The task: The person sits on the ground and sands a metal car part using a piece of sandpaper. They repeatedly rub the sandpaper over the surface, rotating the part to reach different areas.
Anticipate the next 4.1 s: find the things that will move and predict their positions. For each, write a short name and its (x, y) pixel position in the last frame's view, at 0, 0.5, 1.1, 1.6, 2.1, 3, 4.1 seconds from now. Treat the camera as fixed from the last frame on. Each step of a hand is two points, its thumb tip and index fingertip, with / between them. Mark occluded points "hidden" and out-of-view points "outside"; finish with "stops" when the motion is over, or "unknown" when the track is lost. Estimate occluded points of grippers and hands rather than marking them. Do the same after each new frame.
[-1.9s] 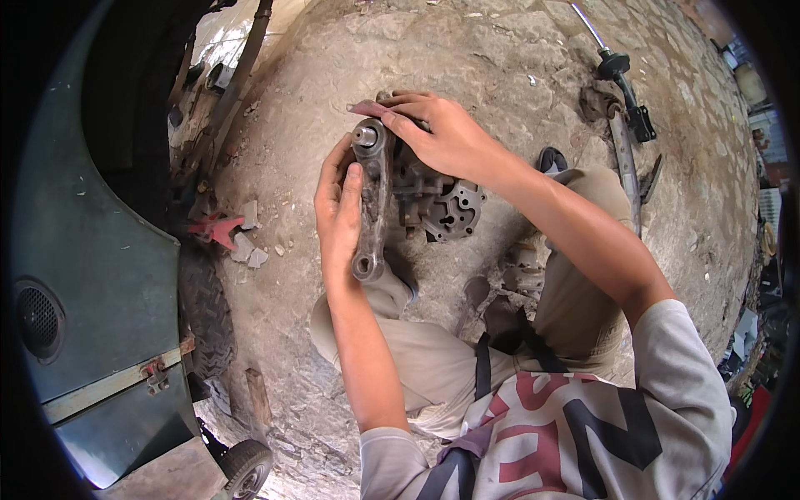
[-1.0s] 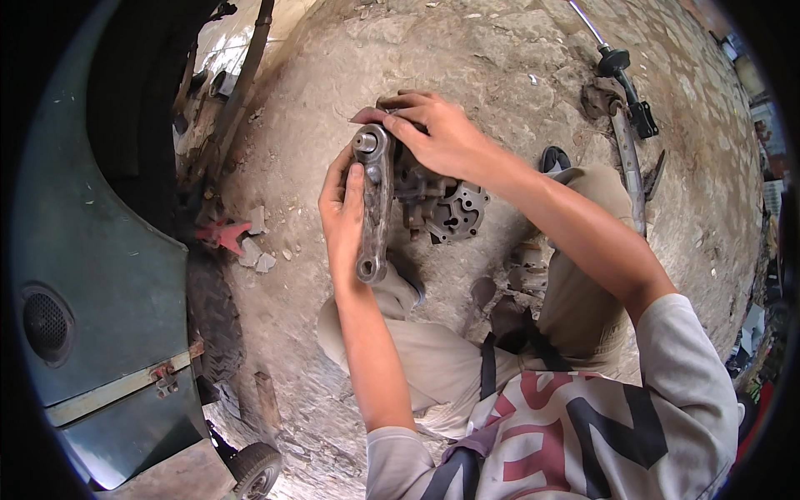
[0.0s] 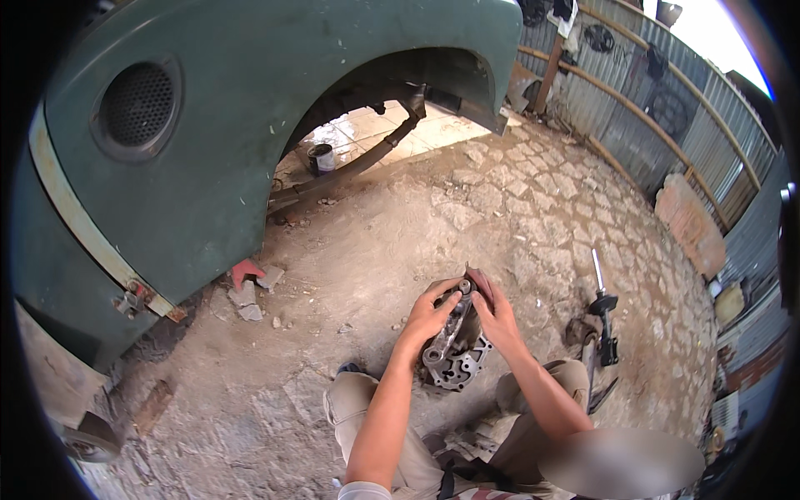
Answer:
reddish sandpaper piece: (476, 278) (475, 272) (466, 295) (468, 288) (463, 286) stops
metal control arm with ball joint: (450, 325) (461, 323) (435, 329) stops
left hand: (460, 294)/(460, 281) (466, 295)/(452, 273) (445, 307)/(434, 283) (446, 301)/(435, 276) (447, 298)/(441, 281) stops
right hand: (477, 289)/(472, 277) (480, 279)/(473, 267) (471, 303)/(468, 283) (466, 302)/(466, 281) (464, 307)/(467, 283) (467, 302)/(467, 280) (469, 299)/(469, 279)

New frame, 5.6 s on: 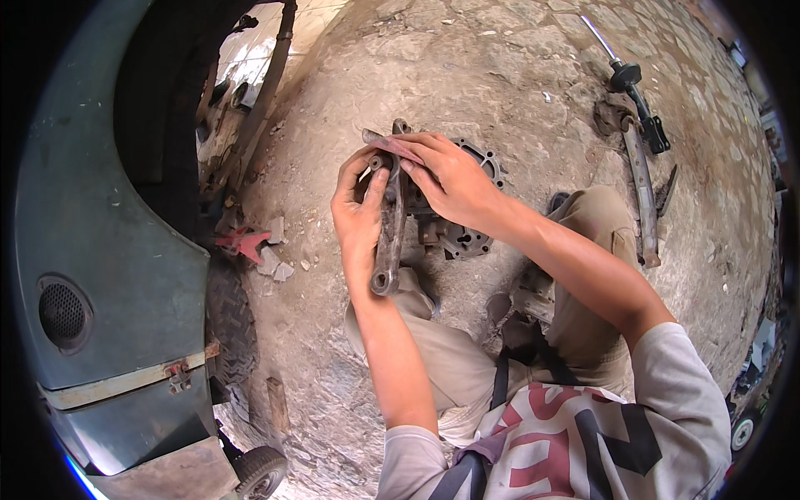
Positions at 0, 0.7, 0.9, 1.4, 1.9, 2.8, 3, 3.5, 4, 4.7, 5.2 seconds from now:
reddish sandpaper piece: (390, 145) (394, 141) (392, 139) (390, 139) (385, 139) (423, 131) (419, 137) (397, 146) (401, 148) (411, 139) (417, 138)
metal control arm with ball joint: (390, 222) (391, 222) (390, 222) (391, 218) (389, 220) (395, 219) (395, 219) (390, 222) (389, 224) (402, 215) (413, 209)
left hand: (386, 170)/(378, 153) (387, 174)/(377, 154) (381, 173)/(370, 151) (378, 173)/(368, 152) (368, 174)/(358, 155) (381, 175)/(375, 167) (377, 181)/(375, 170) (385, 179)/(374, 160) (388, 178)/(380, 162) (391, 167)/(394, 156) (383, 167)/(391, 159)
right hand: (405, 167)/(392, 140) (408, 161)/(396, 138) (406, 161)/(395, 138) (402, 157)/(390, 137) (396, 162)/(382, 139) (434, 144)/(424, 132) (435, 153)/(422, 138) (409, 163)/(397, 143) (414, 168)/(398, 142) (423, 162)/(410, 136) (430, 155)/(415, 134)

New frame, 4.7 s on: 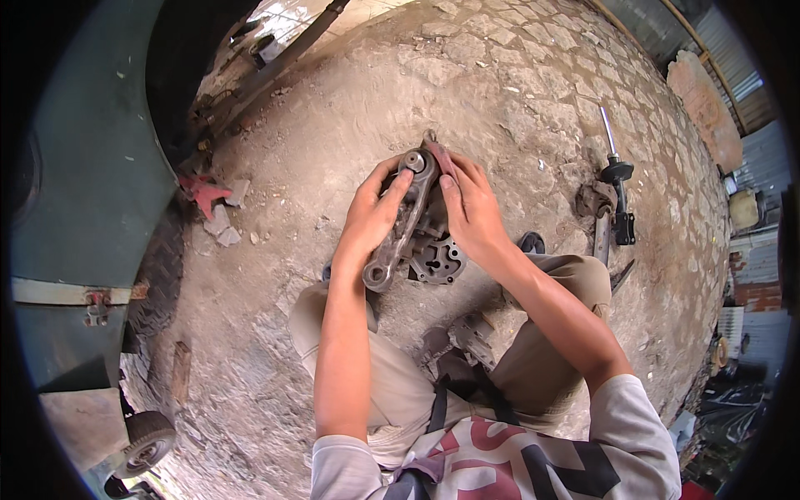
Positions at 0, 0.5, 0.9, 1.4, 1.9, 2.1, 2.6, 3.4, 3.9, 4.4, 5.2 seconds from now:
reddish sandpaper piece: (440, 154) (447, 156) (442, 143) (448, 144) (445, 136) (438, 132) (437, 134) (423, 144) (419, 146) (412, 140) (408, 133)
left hand: (412, 172)/(411, 163) (403, 168)/(405, 165) (378, 230)/(386, 208) (358, 236)/(397, 224) (364, 230)/(407, 213) (370, 219)/(410, 198) (374, 177)/(394, 164) (426, 169)/(399, 125) (410, 167)/(367, 121) (389, 153)/(390, 149) (393, 150)/(386, 132)
right hand: (444, 178)/(439, 151) (454, 175)/(445, 150) (452, 162)/(445, 149) (461, 162)/(447, 142) (455, 154)/(447, 140) (453, 150)/(443, 140) (449, 150)/(441, 139) (434, 159)/(431, 148) (438, 153)/(424, 143) (435, 142)/(427, 149) (437, 136)/(420, 141)

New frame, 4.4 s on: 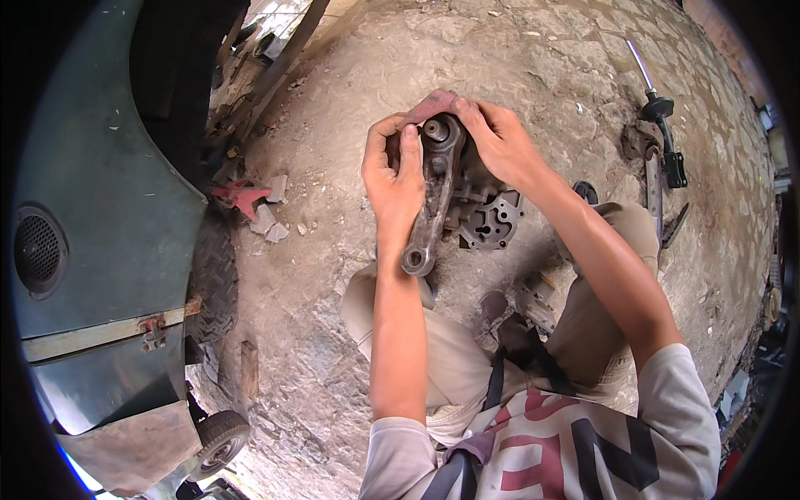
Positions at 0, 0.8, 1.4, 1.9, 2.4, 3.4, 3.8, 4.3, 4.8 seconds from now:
left hand: (407, 126)/(408, 121) (411, 121)/(400, 103) (408, 121)/(395, 110) (407, 119)/(390, 104) (410, 120)/(393, 86) (413, 121)/(405, 111) (414, 115)/(408, 111) (418, 132)/(427, 114) (382, 129)/(437, 125)
right hand: (453, 104)/(448, 113) (453, 97)/(440, 105) (446, 102)/(438, 86) (453, 98)/(454, 92) (454, 111)/(454, 94) (456, 110)/(463, 85) (465, 113)/(463, 91) (466, 139)/(452, 109) (451, 149)/(460, 105)

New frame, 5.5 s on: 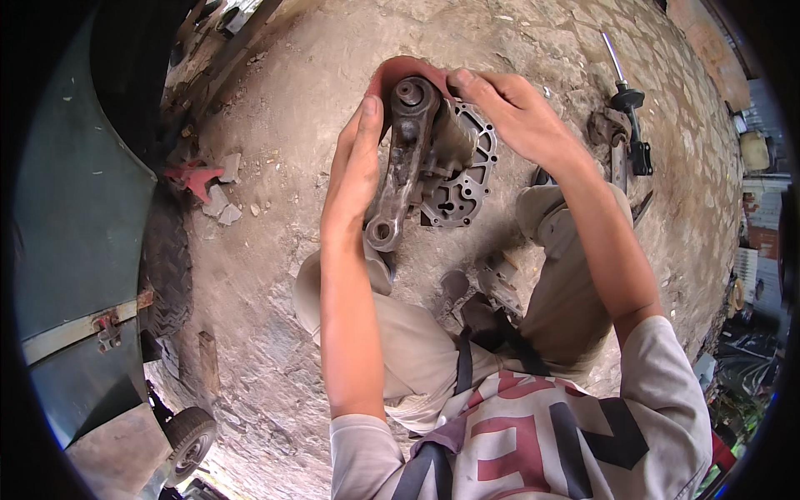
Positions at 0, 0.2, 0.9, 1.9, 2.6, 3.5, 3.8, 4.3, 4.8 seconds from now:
reddish sandpaper piece: (406, 69) (409, 71) (400, 73) (397, 71) stops
left hand: (362, 89)/(403, 89) (363, 87)/(405, 84) (351, 97)/(375, 103) (373, 103)/(382, 125) (374, 103)/(387, 119) (363, 108)/(369, 135) (366, 101)/(373, 124) (368, 88)/(380, 111) (367, 92)/(381, 95)
right hand: (454, 74)/(443, 78) (449, 83)/(441, 74) (422, 118)/(410, 63) (427, 78)/(421, 75) (428, 79)/(423, 72) (422, 82)/(414, 76) (423, 79)/(417, 75) stops

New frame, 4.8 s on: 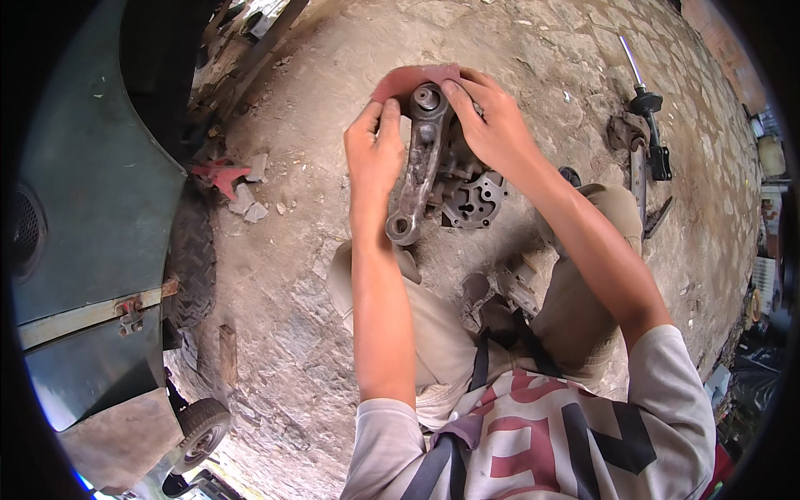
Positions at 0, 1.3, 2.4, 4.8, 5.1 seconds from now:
reddish sandpaper piece: (414, 77) (411, 79) (414, 77) (434, 84) (433, 81)
left hand: (392, 98)/(405, 101) (387, 106)/(396, 122) (396, 105)/(408, 115) (404, 101)/(426, 89) (377, 96)/(425, 83)

